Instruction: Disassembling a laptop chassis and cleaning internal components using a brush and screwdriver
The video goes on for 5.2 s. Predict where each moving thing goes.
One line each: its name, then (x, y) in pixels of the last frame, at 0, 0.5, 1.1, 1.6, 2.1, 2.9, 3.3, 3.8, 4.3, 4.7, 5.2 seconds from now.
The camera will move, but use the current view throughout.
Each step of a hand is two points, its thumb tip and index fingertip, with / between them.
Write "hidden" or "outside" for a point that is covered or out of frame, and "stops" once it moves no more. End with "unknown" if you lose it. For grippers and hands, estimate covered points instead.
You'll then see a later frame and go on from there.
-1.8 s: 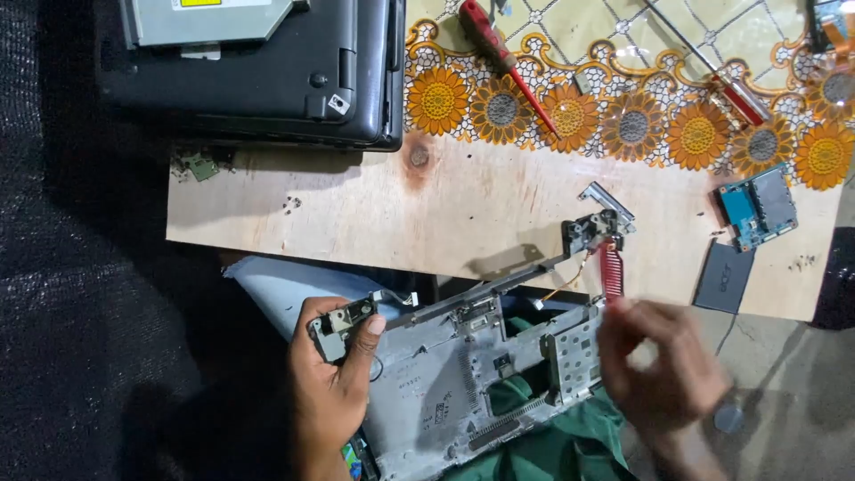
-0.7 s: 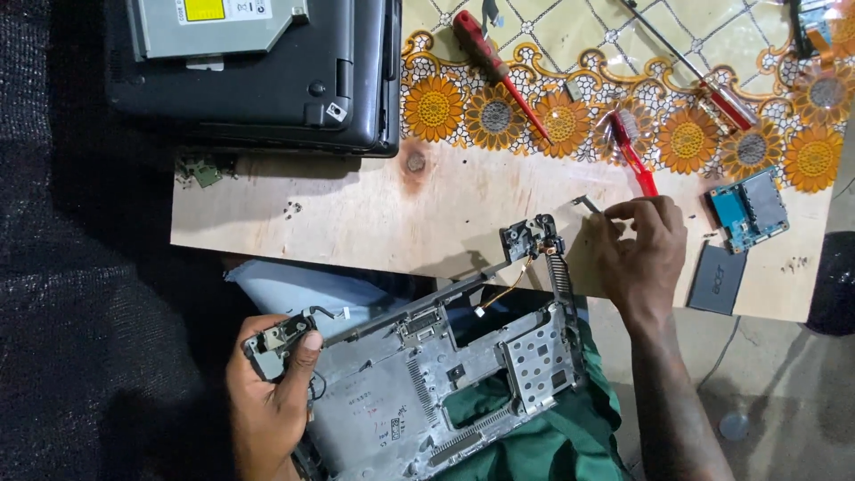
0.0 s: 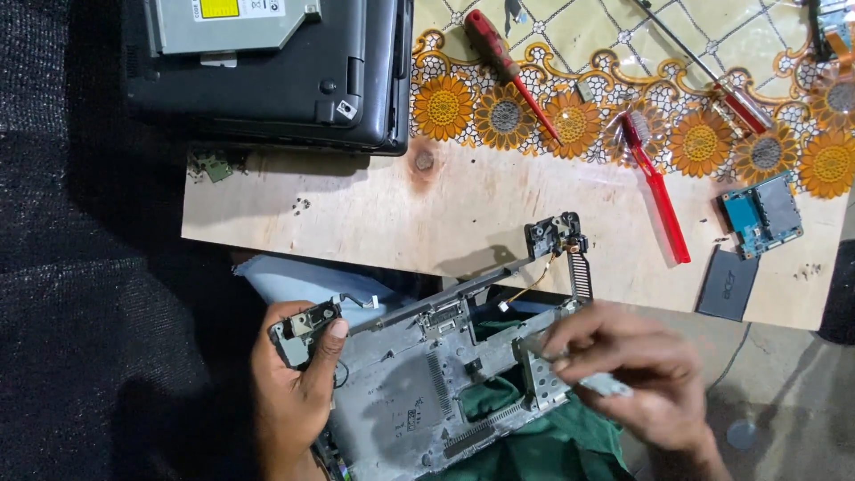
gray laptop bottom chassis: (452, 361) (449, 367) (444, 374) (445, 377) (445, 377) (442, 375) (442, 374) (443, 374) (451, 376) (464, 379) (470, 380)
narrow silver metal bracket: (574, 367) (486, 331) (476, 329) (472, 328) (473, 329) hidden hidden hidden hidden hidden hidden
left hand: (342, 329)/(325, 320) (342, 344)/(323, 329) (332, 381)/(320, 345) (338, 384)/(322, 349) (341, 384)/(322, 348) (336, 380)/(315, 341) (335, 377)/(305, 331) (336, 377)/(314, 332) (343, 383)/(322, 337) (348, 385)/(329, 346) (358, 386)/(338, 349)
right hand: (592, 405)/(561, 379) (484, 350)/(482, 315) (470, 336)/(475, 325) (463, 348)/(465, 328) (466, 345)/(467, 332) (452, 351)/(455, 340) (462, 346)/(463, 331) (463, 346)/(464, 334) (476, 349)/(478, 335) (475, 361)/(479, 349) (501, 382)/(499, 361)

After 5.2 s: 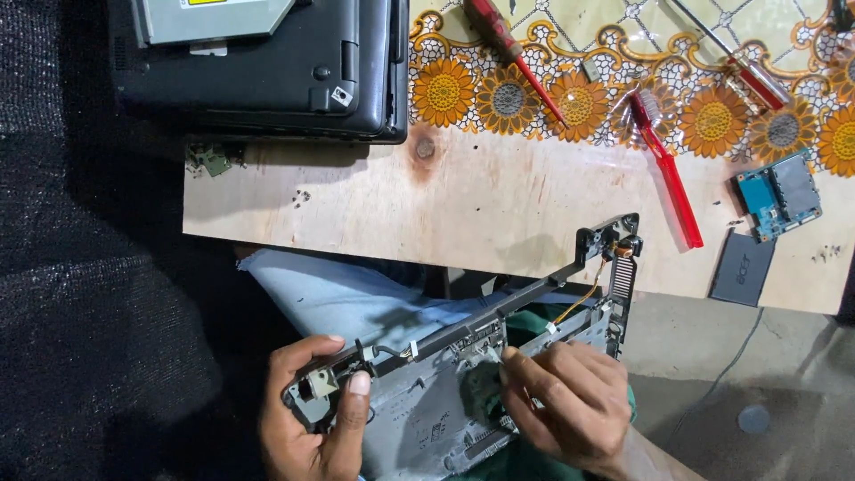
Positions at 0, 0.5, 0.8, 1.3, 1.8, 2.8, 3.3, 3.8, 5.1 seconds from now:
gray laptop bottom chassis: (476, 378) (475, 378) (472, 376) (474, 375) (487, 383) (473, 379) (446, 384) (447, 376) (492, 404)
red toothbrush: (668, 168) (668, 168) (668, 168) (668, 168) (668, 168) (668, 168) (668, 168) (664, 197) (571, 352)
narrow silver metal bracket: hidden hidden hidden hidden hidden (643, 210) (622, 196) stops
left hand: (360, 386)/(338, 348) (362, 385)/(341, 348) (362, 383)/(341, 347) (363, 382)/(344, 343) (356, 397)/(336, 363) (348, 443)/(330, 385) (302, 456)/(301, 372) (315, 445)/(323, 359) (371, 475)/(364, 428)
right hand: (508, 378)/(506, 357) (501, 389)/(498, 366) (497, 389)/(498, 362) (494, 384)/(495, 364) (718, 323)/(737, 313) (671, 222)/(682, 213) (653, 220)/(661, 202) (683, 263)/(700, 225) (615, 361)/(589, 342)

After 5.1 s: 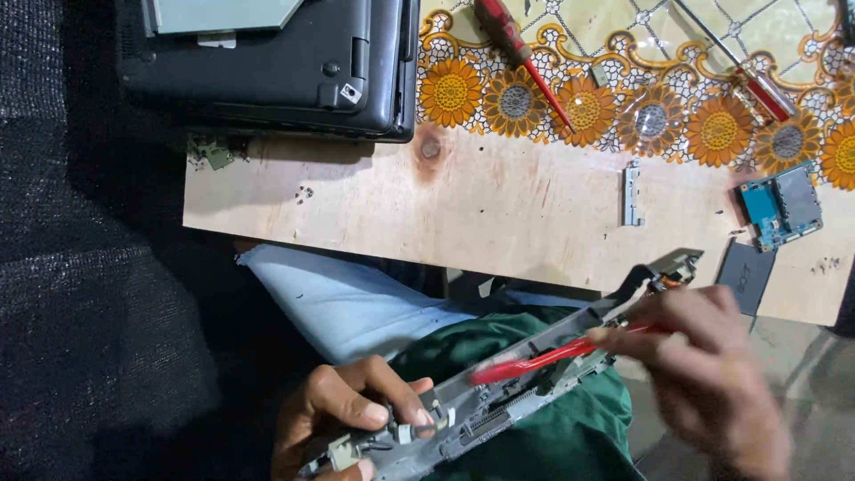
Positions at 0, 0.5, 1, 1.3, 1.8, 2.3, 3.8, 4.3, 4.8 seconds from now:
gray laptop bottom chassis: (497, 398) (497, 391) (492, 387) (501, 389) (514, 388) (509, 375) (517, 381) (525, 383) (516, 377)
red toothbrush: (577, 349) (593, 344) (607, 335) (559, 354) (492, 410) (467, 418) (469, 450) (465, 450) (462, 450)
left hand: (375, 465)/(369, 418) (388, 432)/(371, 415) (389, 407)/(373, 400) (374, 431)/(374, 411) (349, 462)/(360, 406) (344, 439)/(353, 387) (346, 429)/(359, 378) (352, 430)/(369, 379) (348, 422)/(362, 369)
right hand: (620, 360)/(594, 340) (667, 383)/(615, 338) (672, 354)/(632, 335) (614, 369)/(586, 352) (553, 458)/(522, 409) (525, 465)/(551, 451) (487, 463)/(472, 453) unknown

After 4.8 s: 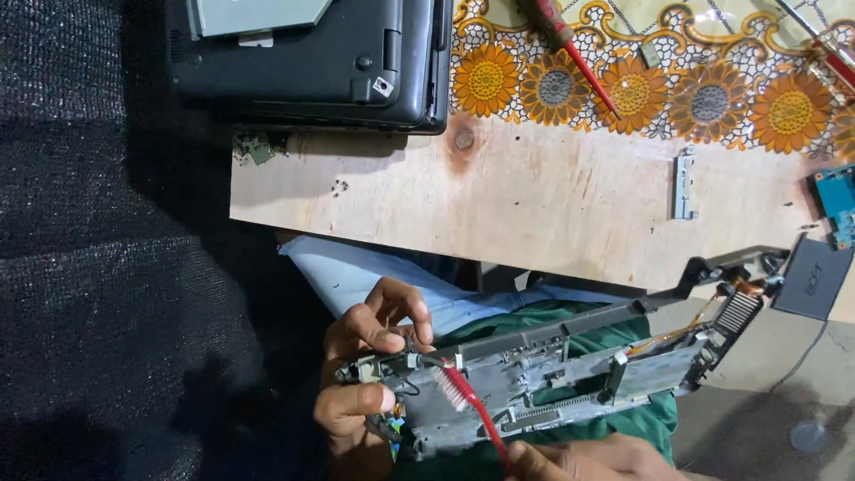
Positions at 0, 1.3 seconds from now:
gray laptop bottom chassis: (554, 370) (534, 358)
right hand: (526, 464)/(527, 467) (519, 466)/(505, 449)

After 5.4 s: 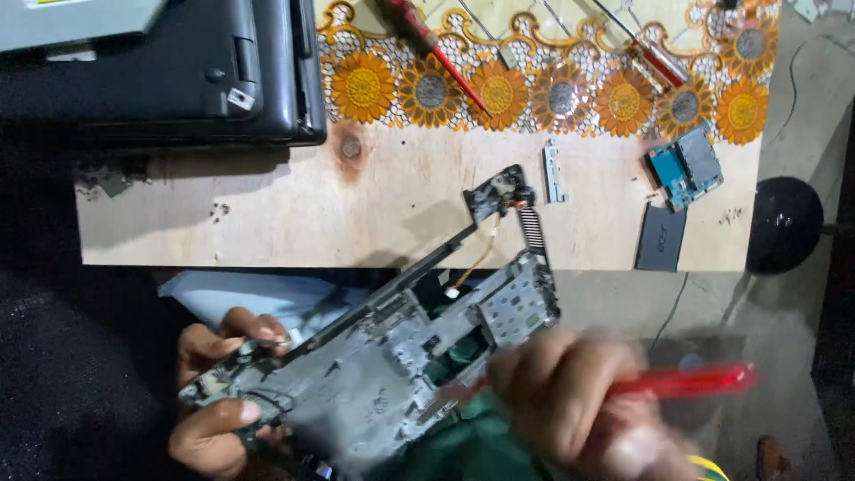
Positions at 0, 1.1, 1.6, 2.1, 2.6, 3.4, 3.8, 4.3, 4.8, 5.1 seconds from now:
gray laptop bottom chassis: (394, 353) (320, 357) (318, 364) (371, 372) (401, 343) (447, 290) (445, 280) (442, 271) (442, 271) (452, 273)
red toothbrush: (617, 385) (600, 123) (593, 146) stops
left hand: (247, 418)/(234, 348) (160, 425)/(143, 364) (147, 434)/(127, 373) (207, 405)/(206, 342) (250, 352)/(256, 295) (318, 214)/(326, 172) (325, 195)/(334, 157) (324, 183)/(338, 144) (328, 211)/(329, 176) (388, 253)/(387, 228)
right hand: (672, 409)/(600, 376) (573, 158)/(587, 123) (562, 168)/(577, 159) (518, 78)/(539, 75) (555, 229)/(541, 200) (577, 232)/(592, 203) (577, 219)/(586, 197) stops

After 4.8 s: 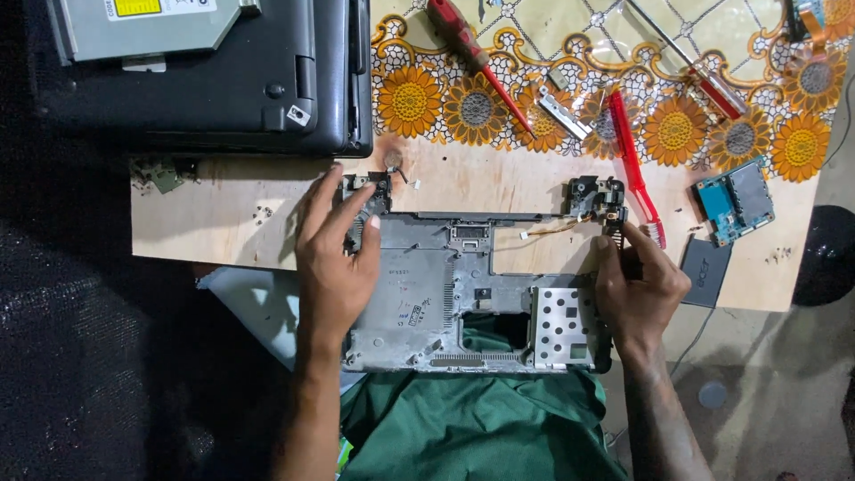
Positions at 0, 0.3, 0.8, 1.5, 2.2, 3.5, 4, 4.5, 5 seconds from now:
red screwdriver with brown grip: (482, 64) (482, 64) (482, 64) (482, 64) (484, 65) (541, 293) (530, 289) (529, 292) (588, 265)
left hand: (370, 220)/(374, 187) (425, 265)/(426, 241) (445, 267)/(442, 240) (443, 274)/(440, 241) (449, 271)/(447, 247) (444, 272)/(443, 251) stops
right hand: (611, 240)/(621, 223) (608, 241)/(623, 221) (608, 242)/(620, 221) (632, 232)/(636, 214) (519, 123)/(514, 96) (473, 253)/(474, 247) (474, 252)/(471, 251) (474, 254)/(474, 251) (501, 238)/(504, 233)

